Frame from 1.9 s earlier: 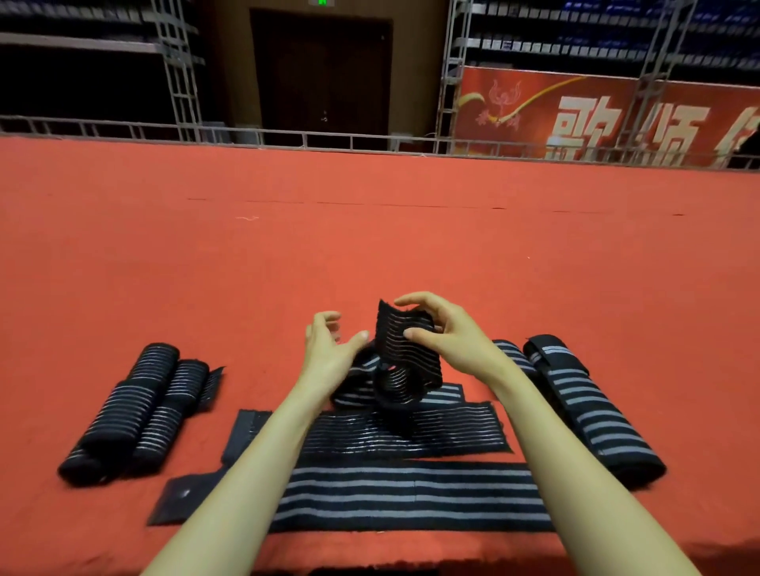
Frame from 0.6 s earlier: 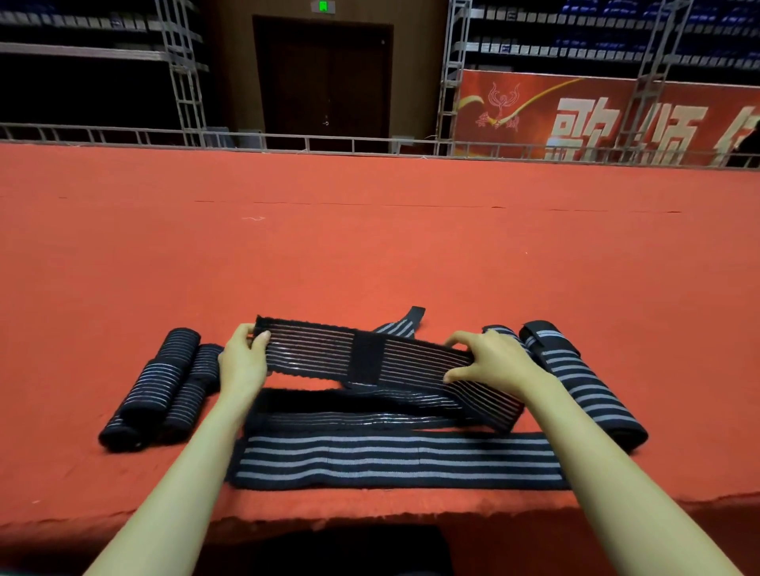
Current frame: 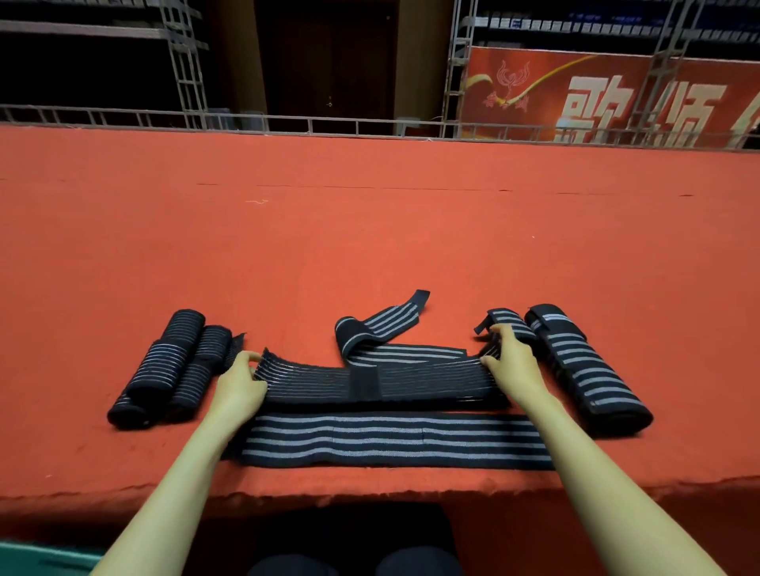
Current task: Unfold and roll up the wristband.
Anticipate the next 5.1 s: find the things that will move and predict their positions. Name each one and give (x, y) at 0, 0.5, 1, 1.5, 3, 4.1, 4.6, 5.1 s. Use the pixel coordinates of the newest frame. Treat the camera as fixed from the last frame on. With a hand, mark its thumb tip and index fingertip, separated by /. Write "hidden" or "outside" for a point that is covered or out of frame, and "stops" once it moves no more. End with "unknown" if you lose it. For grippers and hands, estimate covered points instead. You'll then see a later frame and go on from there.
black wristband with thin stripes: (373, 382) (372, 388) (381, 388) (383, 390) (396, 389) (413, 387) stops
left hand: (261, 382)/(262, 359) (264, 389)/(260, 373) (257, 377)/(255, 381) (260, 387)/(251, 389) (282, 392)/(274, 380) (316, 395)/(318, 379) (316, 390)/(305, 374) (340, 382)/(342, 377)
right hand: (484, 358)/(490, 332) (491, 378)/(489, 348) (342, 391)/(341, 368) (316, 403)/(317, 372) (323, 401)/(320, 390) (350, 404)/(344, 386) (352, 403)/(348, 386) (354, 403)/(350, 388)

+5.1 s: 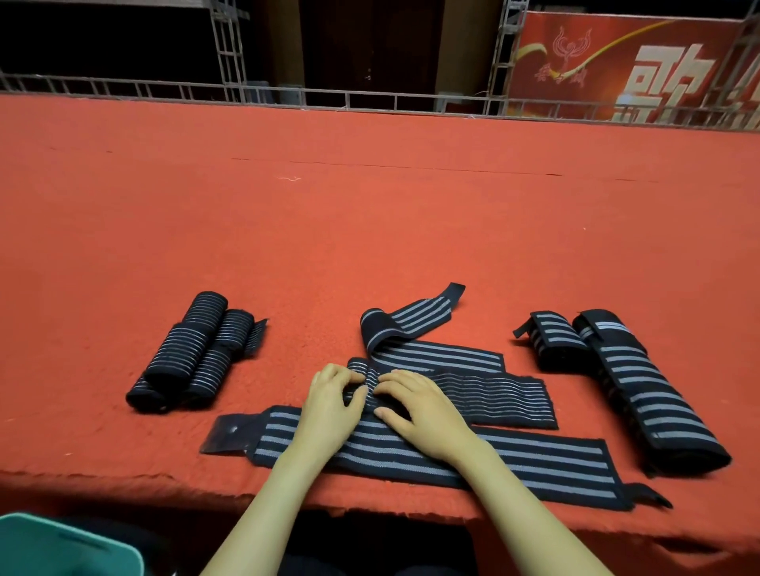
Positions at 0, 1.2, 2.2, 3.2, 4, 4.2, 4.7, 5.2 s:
black wristband with thin stripes: (449, 395) (428, 396) (423, 395) (402, 388) (376, 390) (379, 387) (399, 389) (419, 392)
left hand: (362, 382)/(365, 376) (345, 381)/(343, 367) (368, 388)/(367, 367) (374, 385)/(356, 371) (356, 382)/(365, 369) (368, 390)/(356, 359) (378, 390)/(364, 364) (407, 381)/(421, 371)
right hand: (376, 407)/(373, 389) (381, 412)/(381, 392) (411, 416)/(416, 397) (385, 416)/(387, 396) (383, 409)/(392, 389) (385, 408)/(393, 389) (432, 381)/(442, 363) (441, 378)/(452, 367)

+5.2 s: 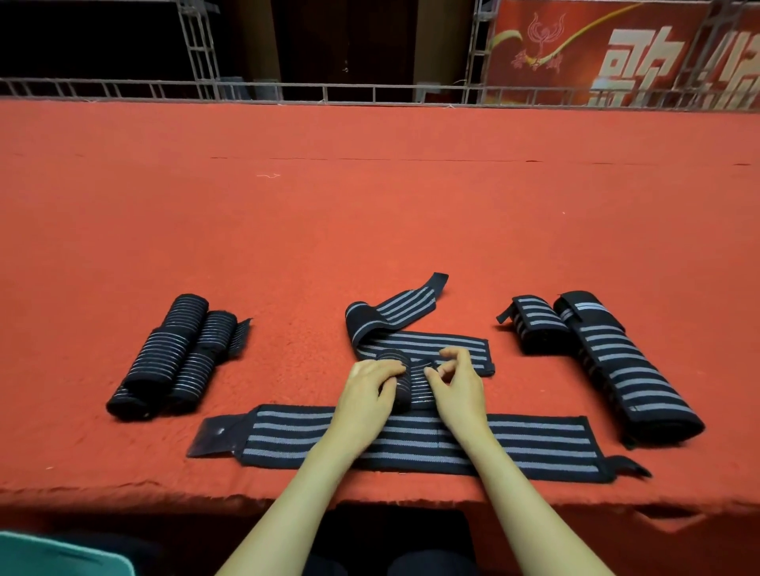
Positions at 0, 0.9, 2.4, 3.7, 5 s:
black wristband with thin stripes: (406, 382) (436, 376) (360, 350) (229, 365) (232, 367)
left hand: (393, 372)/(407, 362) (431, 363)/(436, 360) (359, 357)/(355, 338) (230, 377)/(219, 359) (405, 281)/(401, 287)
right hand: (427, 367)/(437, 356) (453, 348)/(450, 360) (362, 367)/(372, 327) (249, 365)/(246, 346) (401, 362)/(414, 330)

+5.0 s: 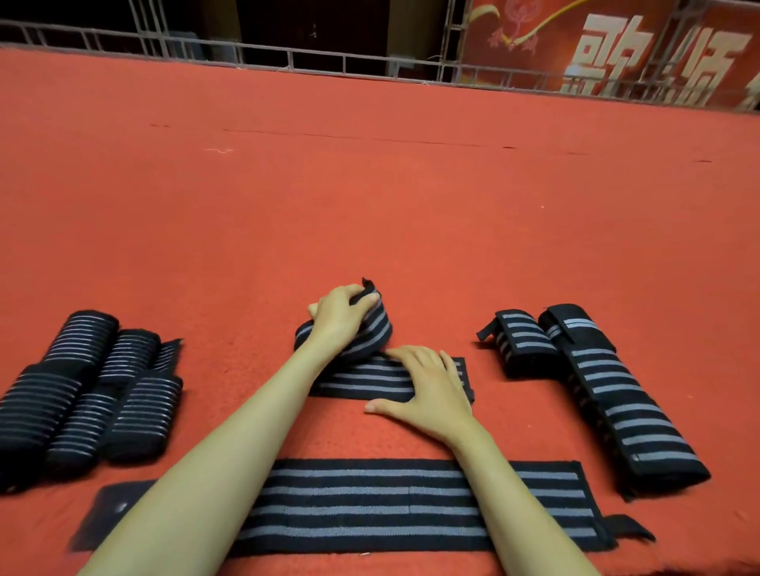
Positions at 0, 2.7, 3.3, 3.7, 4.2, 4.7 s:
black wristband with wide gray stripes: (368, 354) (374, 490) (380, 497) (369, 495) stops
left hand: (373, 291)/(369, 297) (207, 500)/(157, 449) (158, 468)/(138, 450) (146, 488)/(126, 472) (105, 496)/(97, 498) (105, 504)/(95, 499)
right hand: (367, 397)/(384, 351) (550, 529)/(540, 475) (243, 534)/(263, 454) (214, 553)/(233, 460) (226, 554)/(245, 466) (145, 556)/(150, 490)

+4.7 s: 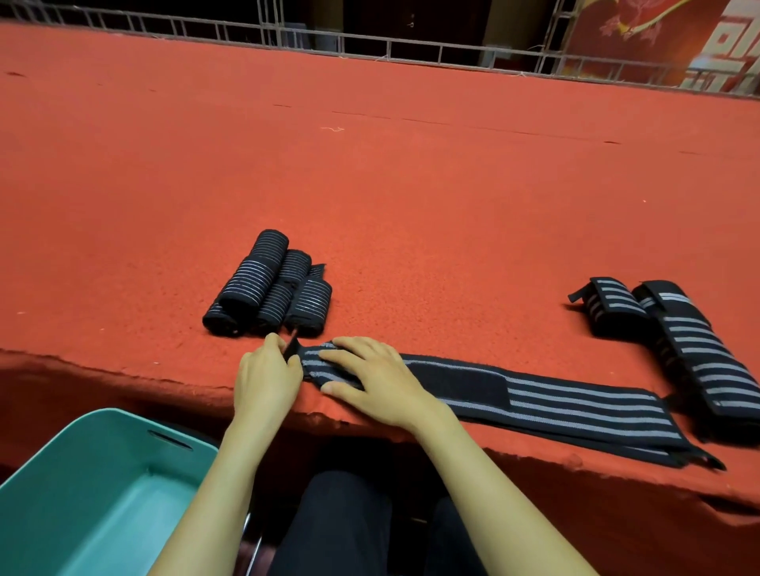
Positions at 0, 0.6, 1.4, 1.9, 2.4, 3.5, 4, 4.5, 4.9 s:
black wristband with wide gray stripes: (475, 387) (475, 388) (480, 388) (514, 398) (514, 396) (542, 401) (482, 386) (505, 390) (498, 390)
black wristband with wide gray stripes: (594, 447) (594, 447) (637, 470) (666, 463) (682, 463) (680, 444) (606, 420) (619, 426) (624, 427)
left hand: (291, 352)/(283, 349) (292, 353)/(281, 355) (320, 353)/(301, 342) (372, 369)/(374, 361) (367, 370)/(350, 347) (427, 373)/(400, 344) (370, 350)/(345, 330) (425, 358)/(431, 358) (405, 367)/(390, 338)
right hand: (324, 383)/(321, 349) (326, 383)/(323, 351) (330, 387)/(342, 360) (399, 404)/(411, 371) (405, 400)/(414, 367) (457, 412)/(459, 362) (392, 396)/(401, 347) (439, 406)/(451, 371) (446, 406)/(449, 374)

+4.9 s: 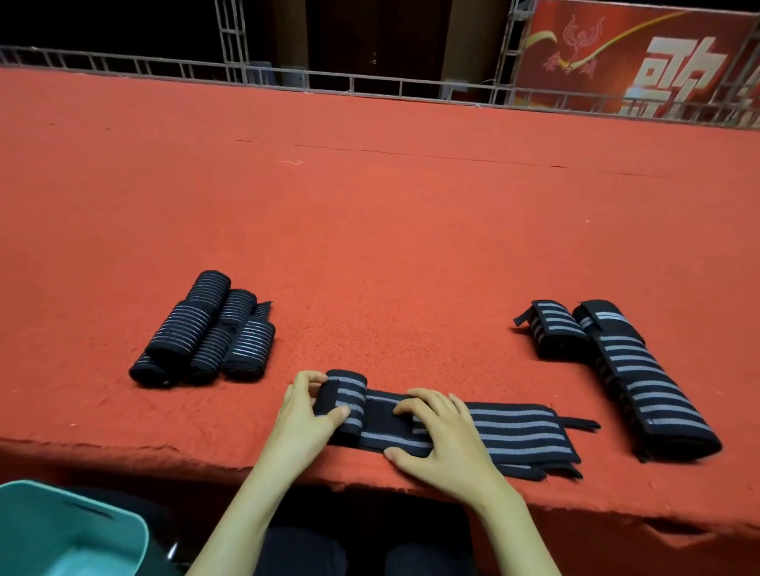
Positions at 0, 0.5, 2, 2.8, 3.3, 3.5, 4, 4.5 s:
black wristband with wide gray stripes: (439, 425) (456, 427) (354, 395) (405, 400) (391, 397) (399, 394) (462, 404) (461, 409)
left hand: (346, 407)/(331, 378) (377, 405)/(378, 368) (314, 383)/(285, 364) (401, 387)/(411, 379) (394, 398)/(364, 371) (399, 394)/(370, 367) (499, 416)/(495, 384) (458, 407)/(447, 374)
right hand: (385, 448)/(390, 411) (408, 454)/(412, 387) (330, 429)/(356, 350) (403, 430)/(415, 369) (405, 432)/(416, 368) (410, 437)/(422, 372) (494, 419)/(489, 390) (476, 406)/(475, 389)

